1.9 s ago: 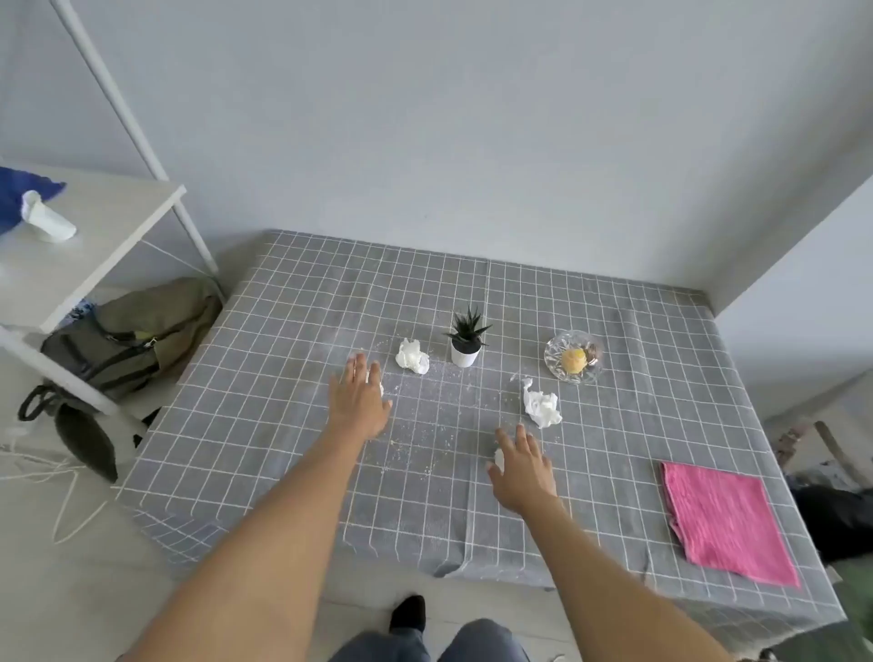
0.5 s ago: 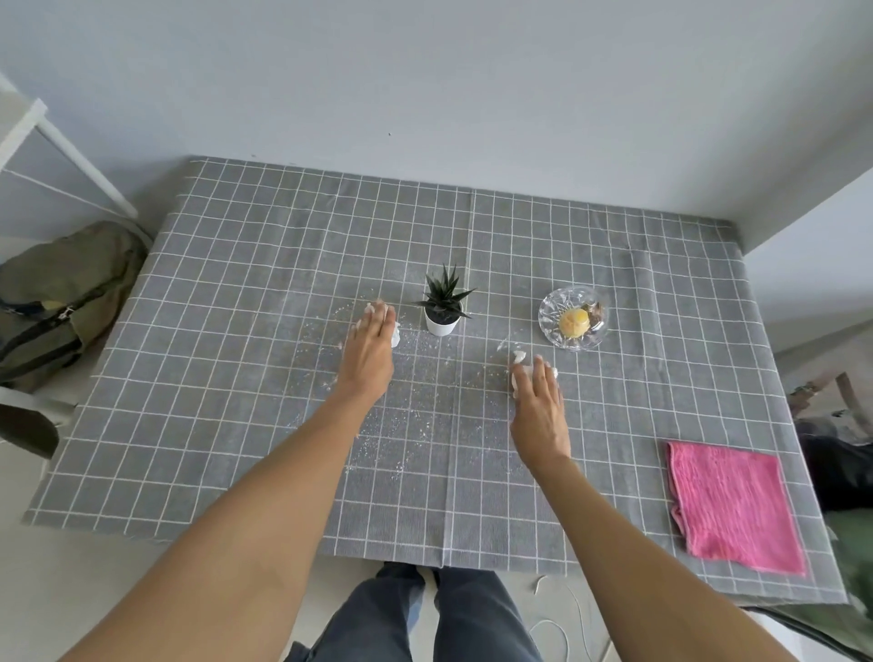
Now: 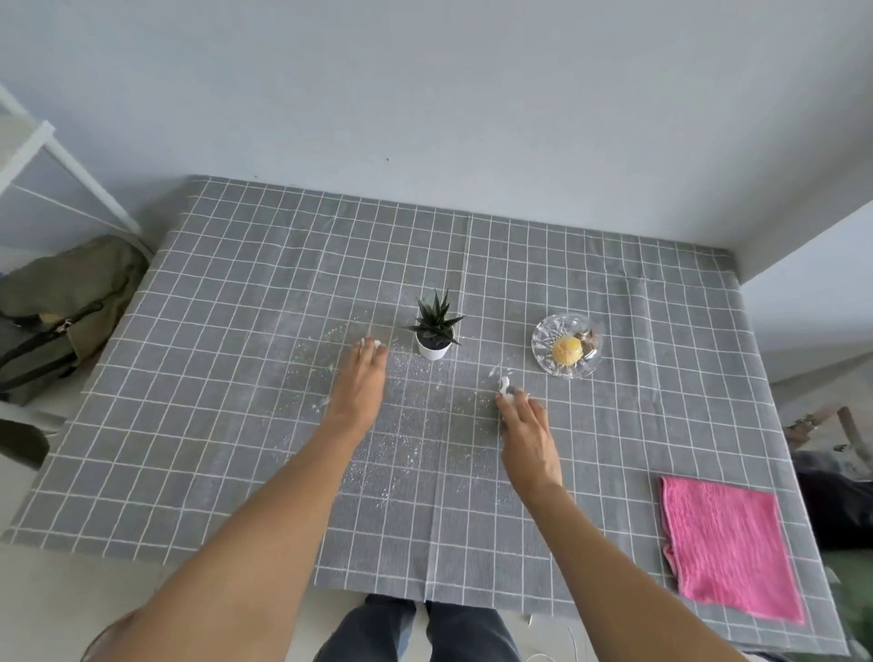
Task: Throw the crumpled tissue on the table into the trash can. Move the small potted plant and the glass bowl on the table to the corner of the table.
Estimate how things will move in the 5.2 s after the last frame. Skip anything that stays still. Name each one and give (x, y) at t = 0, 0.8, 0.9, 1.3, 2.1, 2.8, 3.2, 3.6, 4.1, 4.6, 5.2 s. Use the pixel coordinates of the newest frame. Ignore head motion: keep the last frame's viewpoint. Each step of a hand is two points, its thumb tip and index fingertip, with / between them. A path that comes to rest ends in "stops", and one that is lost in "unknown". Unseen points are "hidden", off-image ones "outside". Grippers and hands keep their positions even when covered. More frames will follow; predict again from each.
crumpled white tissue: (371, 344) (199, 491) (161, 533) outside hidden hidden outside outside outside outside hidden
crumpled white tissue: (506, 389) (318, 405) (282, 423) (119, 544) outside (171, 630) (182, 644) (189, 645) (189, 645) (189, 645) hidden
left hand: (371, 370)/(377, 336) (197, 534)/(166, 493) (149, 588)/(117, 545) outside outside outside outside outside outside outside outside
right hand: (524, 435)/(502, 396) (357, 446)/(301, 420) (320, 464)/(259, 445) (145, 612)/(54, 605) outside outside outside outside outside outside (113, 622)/(117, 551)

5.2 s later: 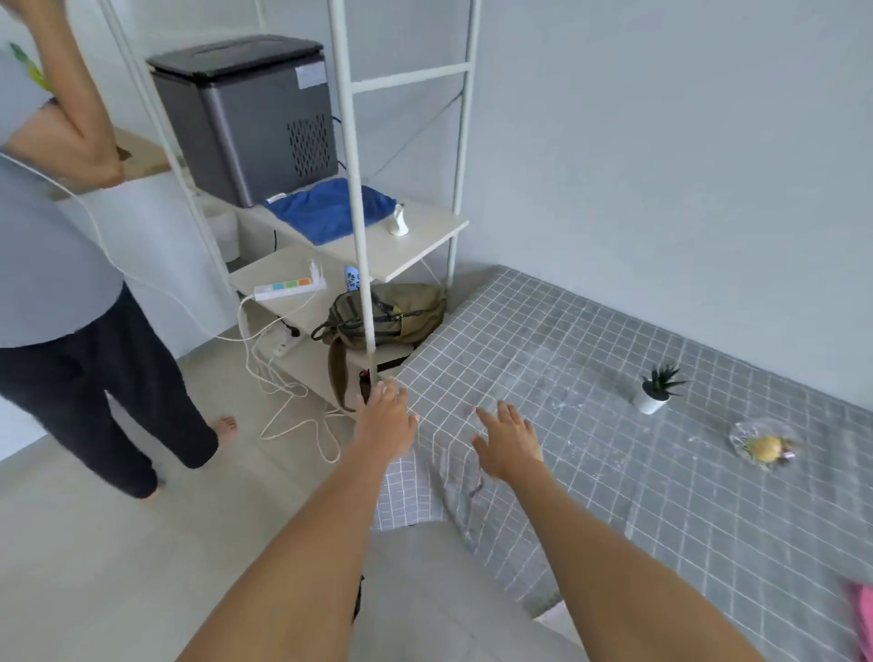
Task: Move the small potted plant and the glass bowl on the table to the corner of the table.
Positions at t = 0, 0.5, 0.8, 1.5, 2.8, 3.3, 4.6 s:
small potted plant: (655, 392) (655, 392) (655, 392) (655, 392) (660, 393) (619, 380) (475, 349)
glass bowl with yellow item: (765, 444) (765, 444) (765, 444) (765, 444) (768, 446) (734, 424) (511, 335)
left hand: (415, 410)/(403, 379) (598, 437)/(582, 402) (649, 442)/(634, 407) (644, 418)/(625, 384) (672, 407)/(657, 382) (632, 395)/(609, 365) (492, 352)/(468, 343)
right hand: (475, 432)/(480, 402) (667, 471)/(672, 443) (738, 481)/(747, 456) (755, 445)/(801, 426) (733, 443)/(793, 429) (701, 423)/(754, 404) (500, 352)/(513, 313)

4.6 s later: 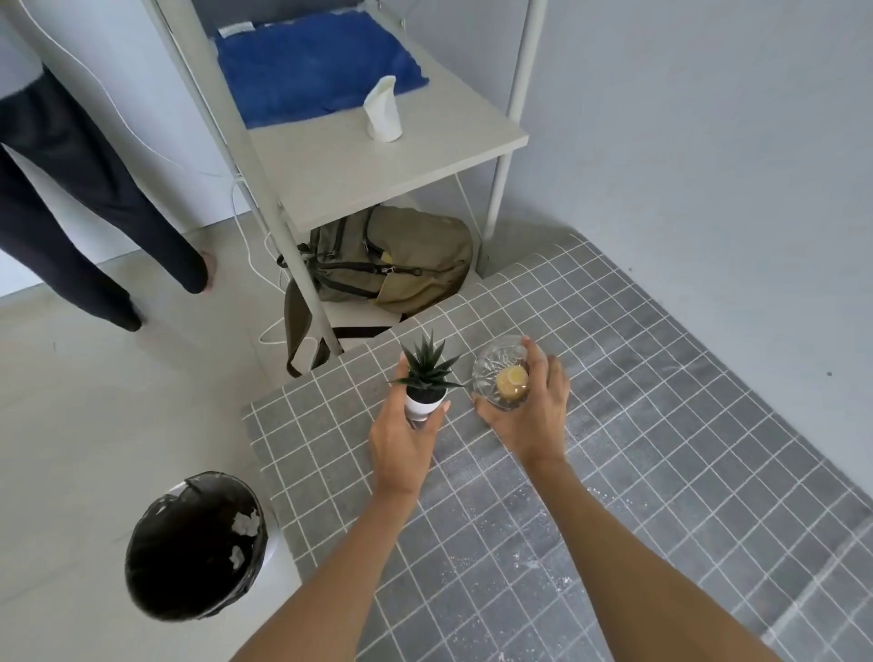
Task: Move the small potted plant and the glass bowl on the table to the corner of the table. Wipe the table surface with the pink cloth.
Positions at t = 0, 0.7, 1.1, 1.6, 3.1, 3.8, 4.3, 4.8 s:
glass bowl with yellow item: (507, 375) (504, 358) stops
left hand: (448, 404)/(416, 372) (450, 396)/(406, 356) (446, 479)/(414, 425) (558, 608)/(534, 511) outside outside outside outside
right hand: (473, 400)/(522, 341) (474, 385)/(522, 320) (532, 430)/(574, 382) outside outside outside outside outside

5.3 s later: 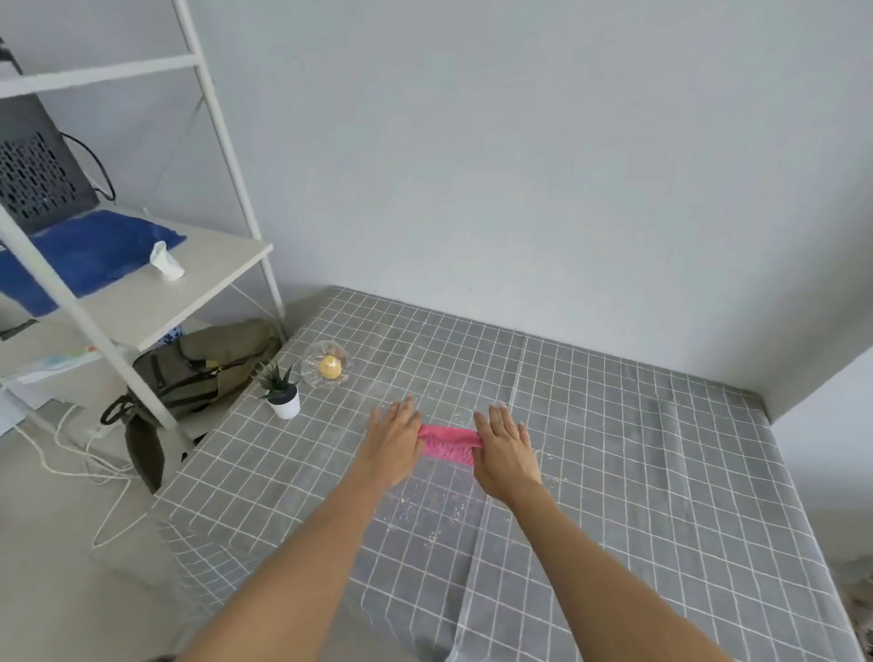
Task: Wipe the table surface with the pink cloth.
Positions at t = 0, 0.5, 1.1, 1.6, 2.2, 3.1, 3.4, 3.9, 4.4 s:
pink cloth: (449, 444) (426, 454) (411, 457) (419, 464) (425, 465) (417, 470) (360, 467) (421, 482) (351, 477)
left hand: (421, 431)/(419, 407) (405, 474)/(407, 438) (364, 442)/(367, 415) (348, 427)/(353, 401) (348, 425)/(354, 401) (311, 436)/(324, 413) stops
right hand: (477, 437)/(479, 404) (451, 499)/(461, 458) (410, 453)/(425, 428) (382, 451)/(406, 420) (389, 452)/(412, 419) (392, 439)/(426, 425) (331, 455)/(345, 425) (402, 458)/(422, 434) (328, 461)/(338, 434)

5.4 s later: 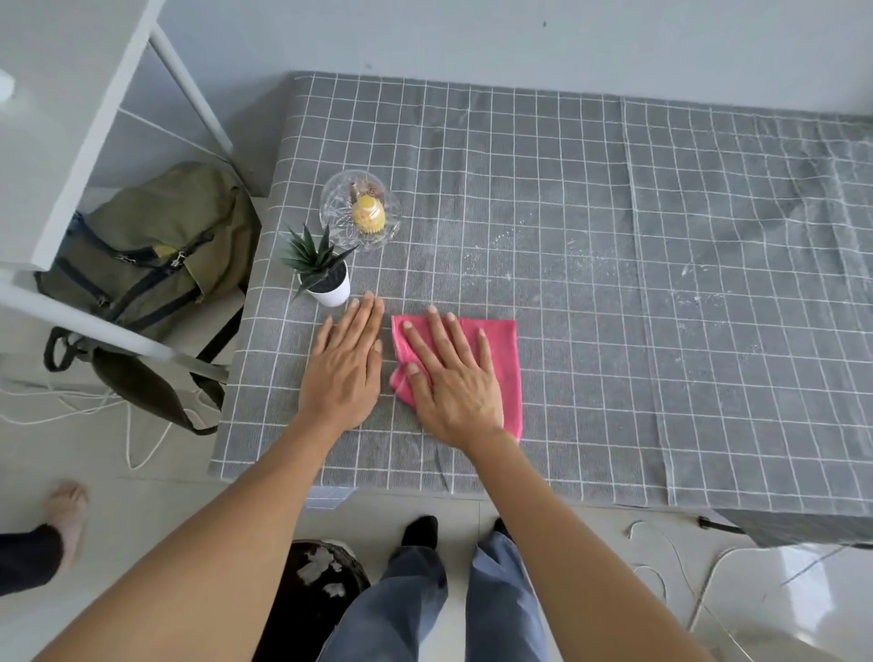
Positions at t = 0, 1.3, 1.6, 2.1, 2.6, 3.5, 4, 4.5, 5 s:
pink cloth: (457, 374) (588, 386) (598, 383) (474, 383) (595, 381) (612, 375) (483, 326) (576, 309) (487, 309)
left hand: (375, 343)/(375, 301) (375, 341)/(375, 300) (375, 341)/(373, 299) (375, 342)/(374, 299) (375, 342)/(373, 300) (375, 342)/(372, 300) (405, 296)/(401, 259) stops
right hand: (413, 362)/(412, 319) (553, 366)/(553, 324) (557, 362)/(562, 320) (435, 372)/(431, 329) (554, 358)/(558, 317) (575, 353)/(577, 312) (443, 307)/(442, 270) (544, 286)/(544, 252) (448, 286)/(449, 251)

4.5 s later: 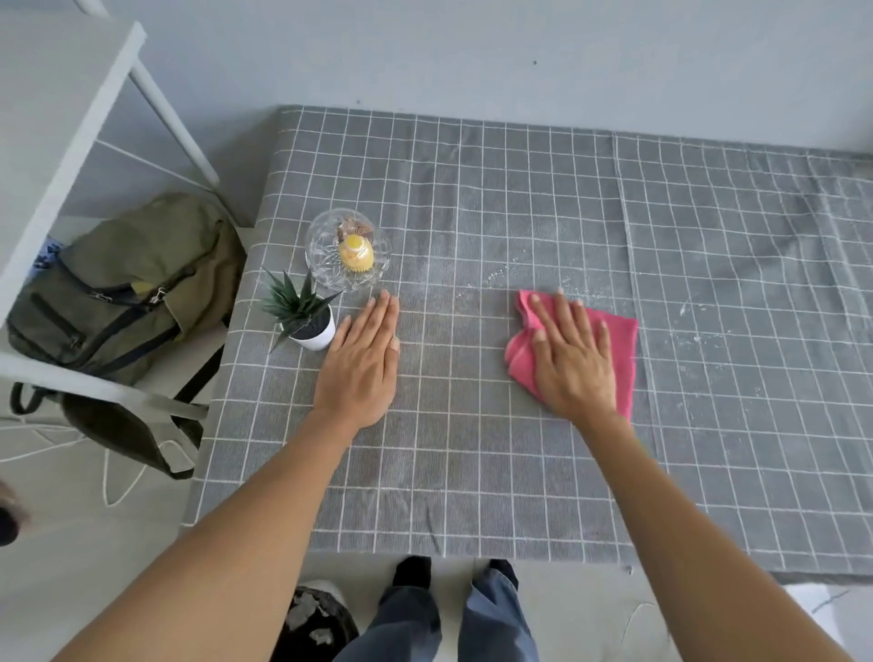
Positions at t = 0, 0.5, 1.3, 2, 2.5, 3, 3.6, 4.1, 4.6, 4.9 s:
pink cloth: (573, 352) (480, 352) (521, 357) (576, 354) (486, 367) (585, 358) (539, 363) (596, 360) (496, 329) (579, 296)
left hand: (390, 340)/(389, 299) (392, 340)/(389, 298) (391, 339)/(388, 296) (390, 338)/(387, 295) (392, 339)/(390, 295) (391, 338)/(388, 296) (389, 339)/(388, 297) (407, 325)/(402, 285) (419, 306)/(418, 268) (418, 307)/(417, 268)
right hand: (539, 328)/(538, 292) (439, 328)/(440, 291) (479, 331)/(483, 293) (541, 327)/(545, 294) (445, 348)/(441, 309) (544, 333)/(549, 298) (501, 341)/(495, 304) (560, 337)/(557, 302) (459, 310)/(456, 273) (547, 276)/(546, 245)

